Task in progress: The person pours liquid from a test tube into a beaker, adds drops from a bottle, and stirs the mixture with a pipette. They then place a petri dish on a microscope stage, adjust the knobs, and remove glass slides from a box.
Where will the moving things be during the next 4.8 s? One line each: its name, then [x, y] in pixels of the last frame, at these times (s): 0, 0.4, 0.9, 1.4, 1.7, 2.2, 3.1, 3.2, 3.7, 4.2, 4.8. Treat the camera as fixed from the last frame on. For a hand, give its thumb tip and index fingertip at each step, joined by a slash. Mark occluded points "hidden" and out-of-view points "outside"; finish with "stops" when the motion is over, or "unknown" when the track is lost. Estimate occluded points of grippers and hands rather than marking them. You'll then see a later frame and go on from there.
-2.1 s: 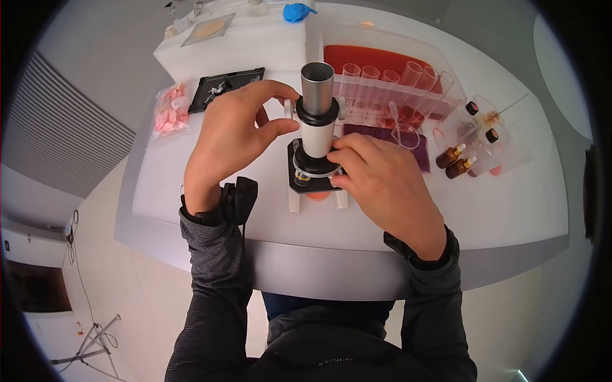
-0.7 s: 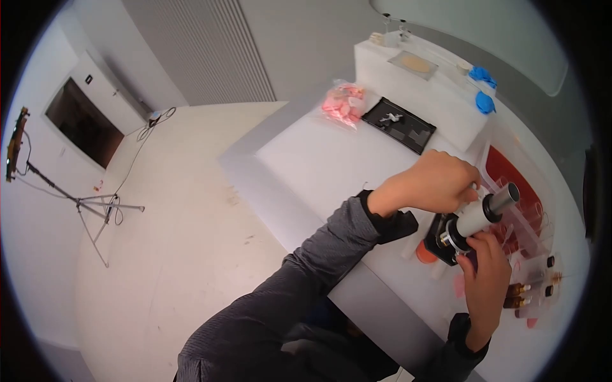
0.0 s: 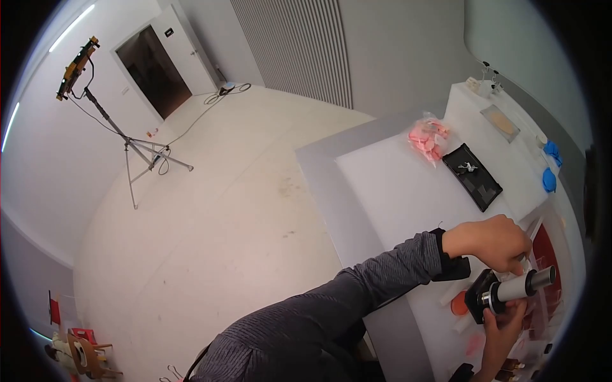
left hand: [513, 275]/[513, 258] [511, 272]/[510, 262] [501, 275]/[507, 272] [505, 274]/[505, 270] [501, 274]/[505, 273] [517, 269]/[522, 260] stops
right hand: [489, 317]/[512, 296] [490, 316]/[514, 292] [495, 313]/[522, 286] [491, 321]/[517, 299] [489, 316]/[515, 295] [483, 317]/[507, 297] [489, 315]/[516, 294] [489, 315]/[515, 295] [490, 321]/[505, 314] stops

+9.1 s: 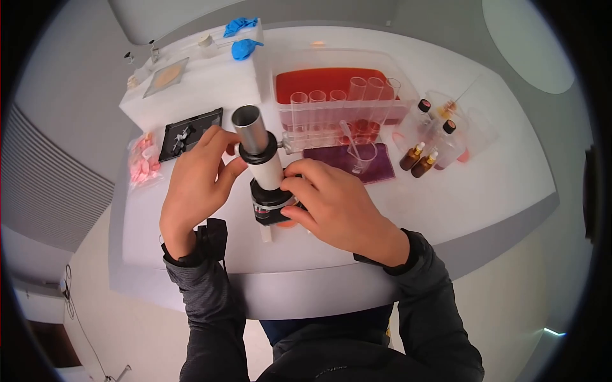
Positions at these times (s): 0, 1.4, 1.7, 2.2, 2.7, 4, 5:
white and black microscope: [268, 175] [266, 173] [267, 174] [266, 169] [264, 162] stops
left hand: [241, 160]/[237, 146] [238, 152]/[235, 142] [255, 170]/[246, 138] [279, 186]/[261, 141] [274, 178]/[255, 134] [277, 177]/[261, 127] [277, 174]/[262, 131]
right hand: [292, 214]/[290, 188] [291, 212]/[289, 187] [290, 213]/[291, 185] [287, 208]/[288, 184] [301, 203]/[300, 176] [329, 234]/[332, 230] [387, 244]/[388, 228]

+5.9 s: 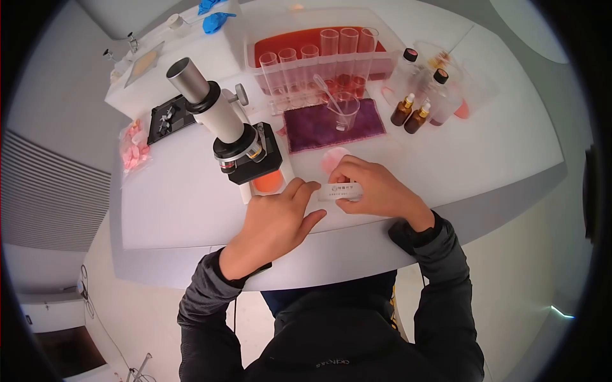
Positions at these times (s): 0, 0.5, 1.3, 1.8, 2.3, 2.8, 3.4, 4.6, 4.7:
small white slide box: [339, 191] [332, 195] [319, 194] [315, 195] [312, 192] [312, 192] [311, 192] [313, 195] [314, 199]
left hand: [321, 216]/[315, 187] [322, 214]/[319, 189] [320, 209]/[319, 184] [317, 210]/[317, 184] [316, 204]/[313, 180] [316, 205]/[311, 181] [315, 205]/[312, 180] [315, 208]/[312, 185] [317, 209]/[315, 187]
right hand: [342, 202]/[339, 182] [333, 207]/[331, 189] [343, 177]/[332, 174] [341, 185]/[332, 176] [343, 189]/[343, 179] [343, 188]/[342, 182] stops

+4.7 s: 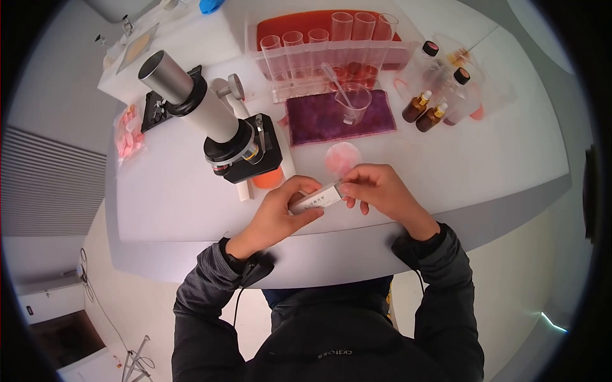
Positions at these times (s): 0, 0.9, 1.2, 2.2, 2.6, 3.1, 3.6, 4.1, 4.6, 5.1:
wrapped pack of glass slides: hidden hidden hidden hidden hidden hidden hidden [342, 199] [345, 191] [368, 176]
right hand: [344, 187]/[342, 190] [384, 150]/[382, 156] [372, 155]/[367, 161] [346, 187]/[345, 181] [360, 170]/[355, 169] [343, 203]/[339, 194] [340, 201]/[340, 197] [347, 199]/[346, 198] [352, 188]/[353, 185] [381, 169]/[384, 168]

